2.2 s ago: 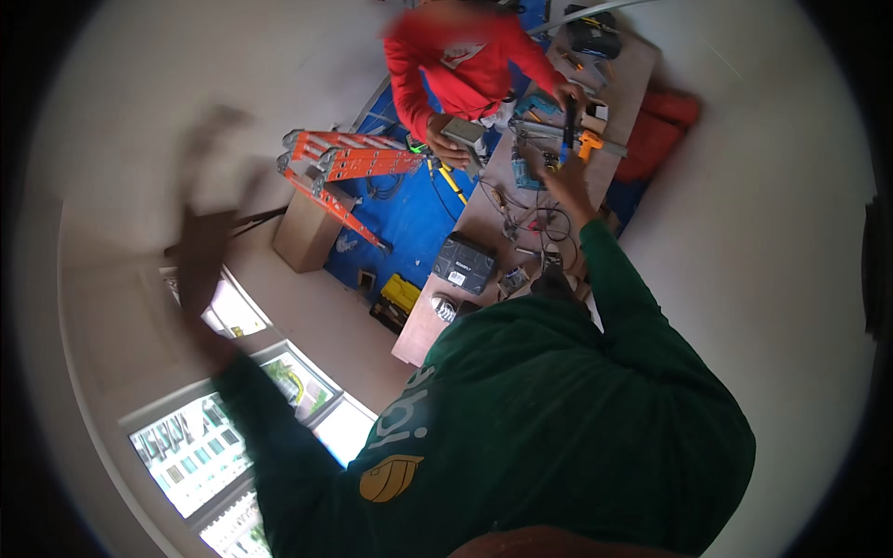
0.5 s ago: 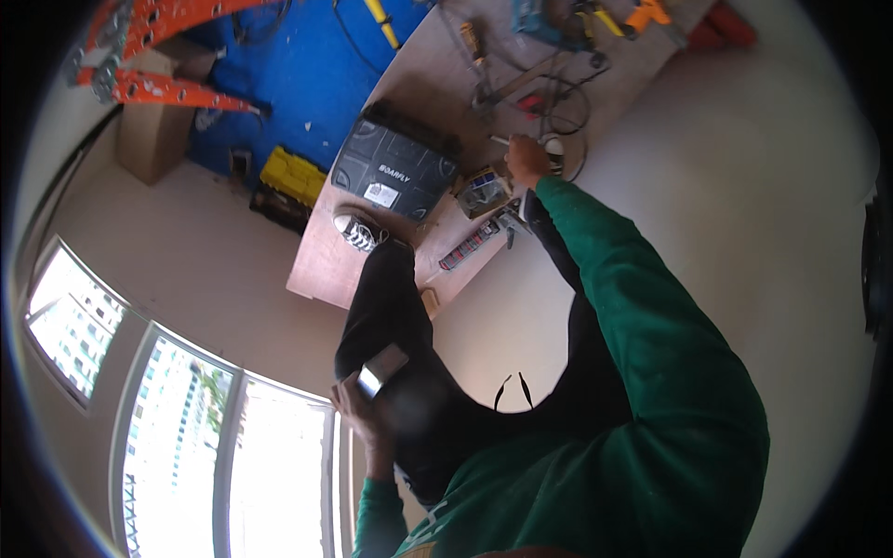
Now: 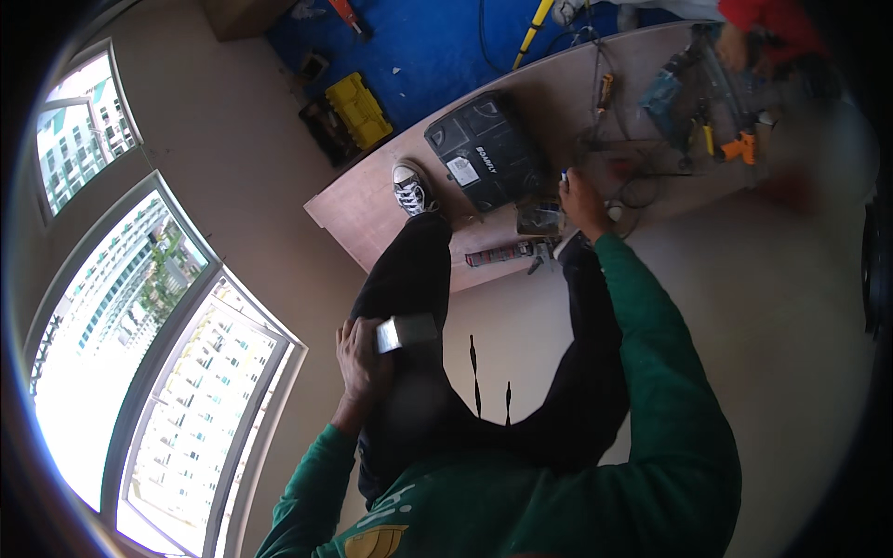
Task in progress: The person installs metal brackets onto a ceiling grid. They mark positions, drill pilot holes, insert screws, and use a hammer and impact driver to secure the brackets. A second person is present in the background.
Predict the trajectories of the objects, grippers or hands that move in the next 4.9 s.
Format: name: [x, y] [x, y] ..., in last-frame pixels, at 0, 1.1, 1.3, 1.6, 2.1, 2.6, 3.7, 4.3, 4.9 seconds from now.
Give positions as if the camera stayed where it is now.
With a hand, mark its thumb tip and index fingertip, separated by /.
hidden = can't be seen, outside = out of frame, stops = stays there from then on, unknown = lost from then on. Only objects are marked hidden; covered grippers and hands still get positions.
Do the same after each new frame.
L-shaped metal bracket: [403, 333] [529, 324] [394, 354] [278, 328] [244, 341] [289, 392] [247, 418] hidden hidden
white marker with blue cap: [565, 181] [552, 405] [385, 448] [235, 401] [331, 444] hidden hidden hidden hidden
left hand: [382, 338]/[380, 325] [459, 487]/[478, 472] [290, 499]/[335, 512] [174, 483]/[208, 495] [175, 445]/[210, 446] [213, 479]/[233, 470] [180, 479]/[163, 471] unknown
right hand: [563, 181]/[568, 179] [501, 455]/[486, 445] [311, 513]/[309, 491] [172, 473]/[170, 448] [201, 500]/[214, 471] [215, 491]/[209, 469] [217, 480]/[212, 464] unknown

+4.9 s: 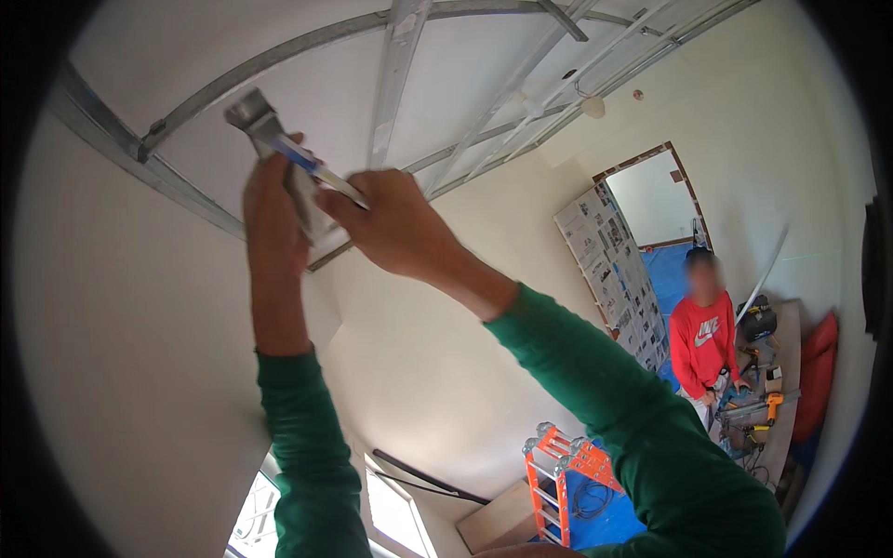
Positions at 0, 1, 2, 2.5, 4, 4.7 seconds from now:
L-shaped metal bracket: [276, 151] [189, 117] [194, 116] [197, 115] [205, 116] [209, 116]
white marker with blue cap: [321, 170] [212, 106] [234, 83] [216, 101] [211, 101] hidden
left hand: [284, 148]/[302, 138] [192, 116]/[207, 116] [189, 107]/[195, 109] [191, 108]/[193, 107] [193, 101]/[192, 100] [188, 101]/[191, 101]
right hand: [327, 195]/[355, 221] [216, 141]/[247, 152] [210, 87]/[200, 69] [207, 102]/[191, 82] [200, 95]/[181, 81] [179, 76]/[181, 66]

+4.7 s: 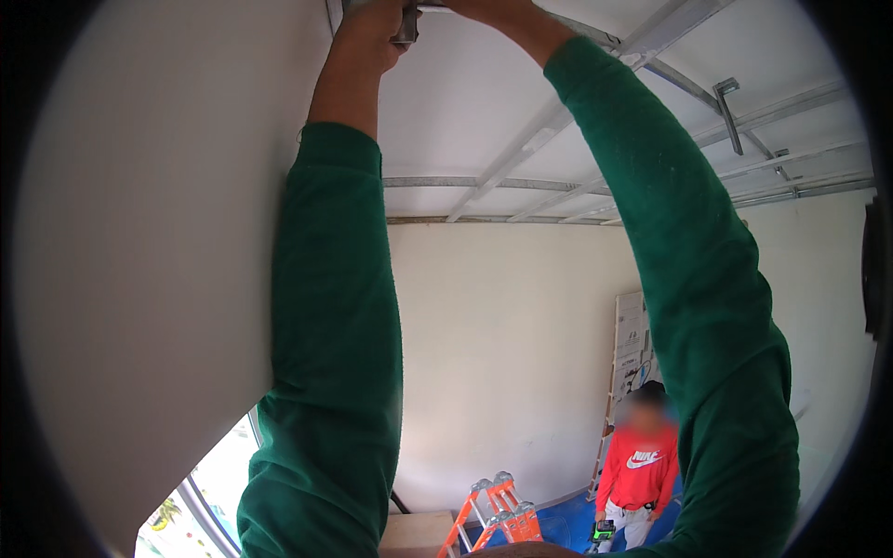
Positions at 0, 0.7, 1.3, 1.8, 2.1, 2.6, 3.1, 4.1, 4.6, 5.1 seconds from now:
L-shaped metal bracket: [407, 22] [403, 19] [401, 8] [401, 6] [401, 6] [397, 7] [395, 5] [394, 4] [395, 7] [506, 239]
white marker with blue cap: hidden hidden outside outside outside outside outside outside [629, 187] [701, 429]
left hand: outside outside/[402, 4] [398, 4]/[404, 9] [402, 3]/[405, 10] [402, 5]/[406, 11] [398, 6]/[405, 14] [395, 12]/[403, 13] [397, 9]/[401, 10] [397, 7]/[401, 10] [517, 259]/[512, 271]
right hand: outside outside outside outside outside outside outside/[430, 1] outside outside [679, 424]/[673, 418]

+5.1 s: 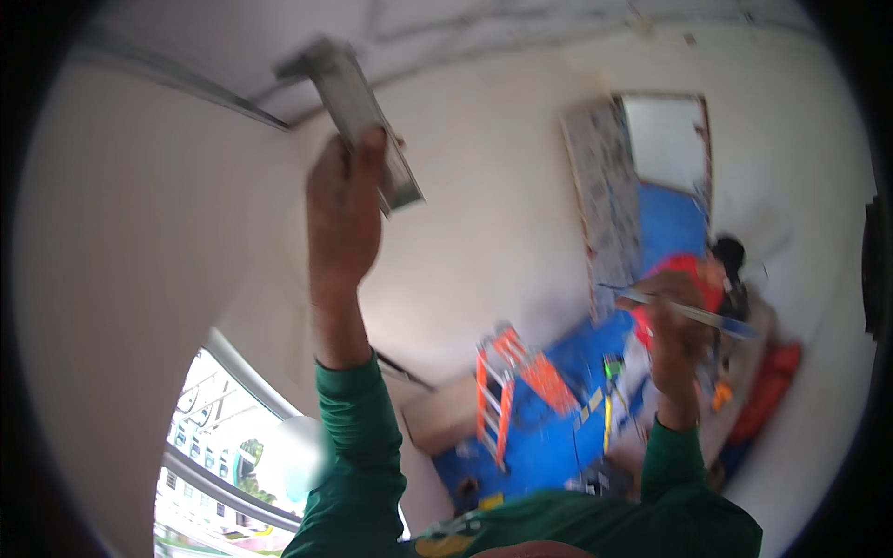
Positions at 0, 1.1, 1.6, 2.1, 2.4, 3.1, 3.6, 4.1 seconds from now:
L-shaped metal bracket: [356, 119] [619, 410] [622, 407] hidden hidden hidden hidden hidden
white marker with blue cap: [687, 311] [674, 548] [685, 500] [690, 486] [680, 481] [657, 452] hidden hidden
teal corded power drill: hidden hidden [595, 329] [603, 342] [604, 354] [562, 441] [498, 379] [443, 365]
left hand: [373, 141]/[385, 150] [624, 414]/[624, 426] [624, 404]/[626, 416] [580, 310]/[591, 321] [573, 323]/[587, 327] [542, 411]/[556, 418] [467, 354]/[485, 354] [378, 339]/[410, 330]
right hand: [659, 304]/[649, 294] [661, 546]/[660, 546] [674, 496]/[669, 502] [681, 477]/[672, 483] [663, 488]/[661, 502] [659, 465]/[672, 464] [591, 443]/[607, 414] [485, 408]/[500, 346]

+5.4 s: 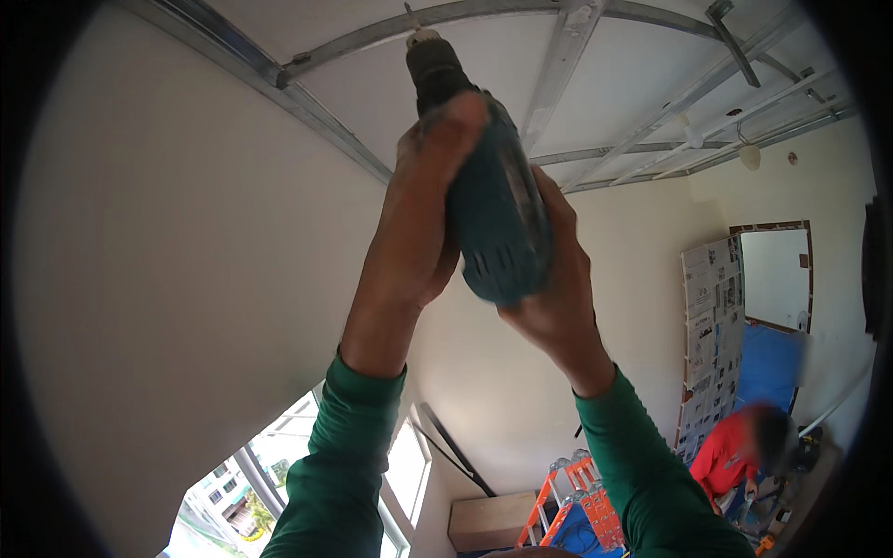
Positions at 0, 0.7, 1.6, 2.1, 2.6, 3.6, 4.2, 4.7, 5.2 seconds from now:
teal corded power drill: [481, 174] [358, 139] [345, 136] [344, 140] [345, 140] [346, 138] [337, 133] [333, 128] [328, 126]
left hand: [454, 106]/[461, 122] [364, 139]/[358, 135] [327, 140]/[347, 144] [331, 141]/[348, 142] [333, 141]/[347, 142] [333, 138]/[344, 140] [316, 134]/[338, 131] [313, 125]/[338, 125] [304, 122]/[333, 121]
right hand: [493, 258]/[530, 172] [398, 192]/[398, 127] [390, 194]/[381, 119] [397, 194]/[383, 119] [397, 194]/[385, 120] [392, 184]/[381, 119] [382, 178]/[367, 119] [389, 179]/[359, 104] [371, 171]/[358, 112]

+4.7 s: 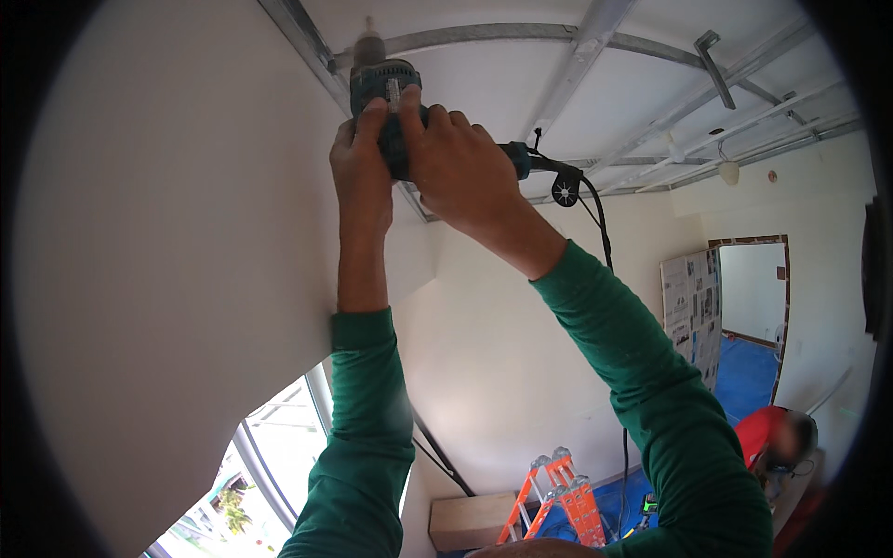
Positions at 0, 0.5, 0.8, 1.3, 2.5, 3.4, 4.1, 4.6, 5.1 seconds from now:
teal corded power drill: [388, 107] [385, 104] [384, 103] [383, 106] [380, 102] [380, 99] [376, 95] [442, 212] [495, 310]
left hand: [372, 101]/[386, 108] [364, 97]/[381, 104] [366, 97]/[381, 104] [364, 98]/[380, 105] [361, 92]/[378, 99] [362, 91]/[381, 98] [357, 86]/[378, 93] unknown
right hand: [430, 159]/[418, 90] [418, 149]/[416, 96] [420, 146]/[416, 96] [416, 147]/[414, 94] [412, 145]/[411, 92] stops

